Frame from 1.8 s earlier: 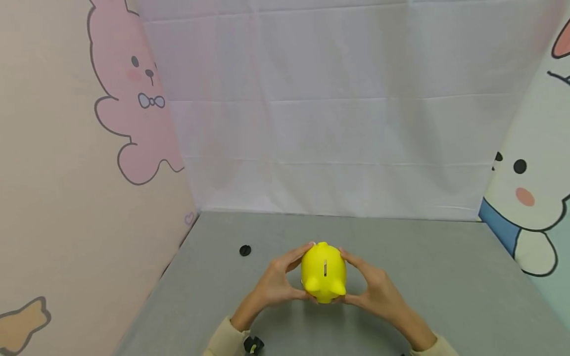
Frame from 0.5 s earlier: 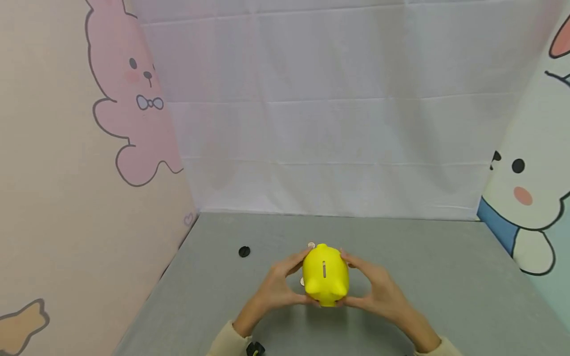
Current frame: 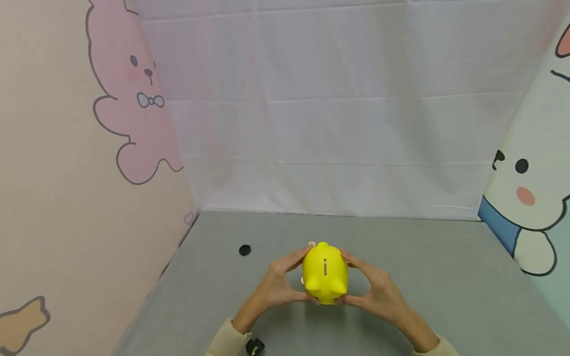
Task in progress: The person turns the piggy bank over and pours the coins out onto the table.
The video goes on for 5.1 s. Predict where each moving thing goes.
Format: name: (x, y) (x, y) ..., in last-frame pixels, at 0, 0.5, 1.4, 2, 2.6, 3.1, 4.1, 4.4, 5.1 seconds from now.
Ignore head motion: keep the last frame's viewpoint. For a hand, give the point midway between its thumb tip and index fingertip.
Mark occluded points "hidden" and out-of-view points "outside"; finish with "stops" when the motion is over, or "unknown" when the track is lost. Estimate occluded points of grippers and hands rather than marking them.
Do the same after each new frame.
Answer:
yellow piggy bank: (325, 273) (326, 277) (328, 276) (323, 271) (325, 279) (327, 287) (326, 269) (325, 272) (325, 281)

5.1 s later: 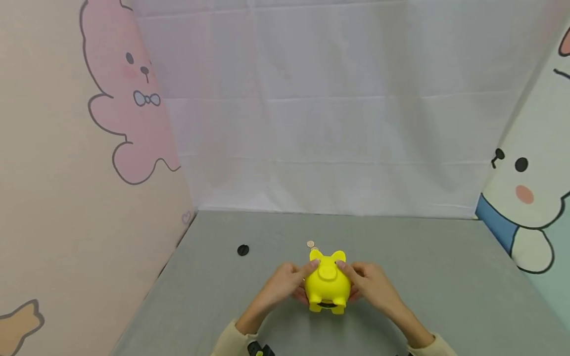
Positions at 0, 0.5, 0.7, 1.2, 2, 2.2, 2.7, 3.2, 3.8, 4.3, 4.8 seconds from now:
yellow piggy bank: (328, 282) (331, 273) (331, 269) (331, 271) (332, 278) (333, 277) (328, 276) (328, 274) (308, 273) (274, 273) (255, 275)
left hand: (316, 275) (319, 269) (319, 269) (319, 269) (322, 272) (323, 271) (317, 266) (314, 271) (295, 269) (260, 268) (242, 271)
right hand: (337, 270) (339, 271) (341, 273) (341, 274) (341, 274) (340, 272) (339, 271) (337, 277) (314, 276) (279, 275) (259, 277)

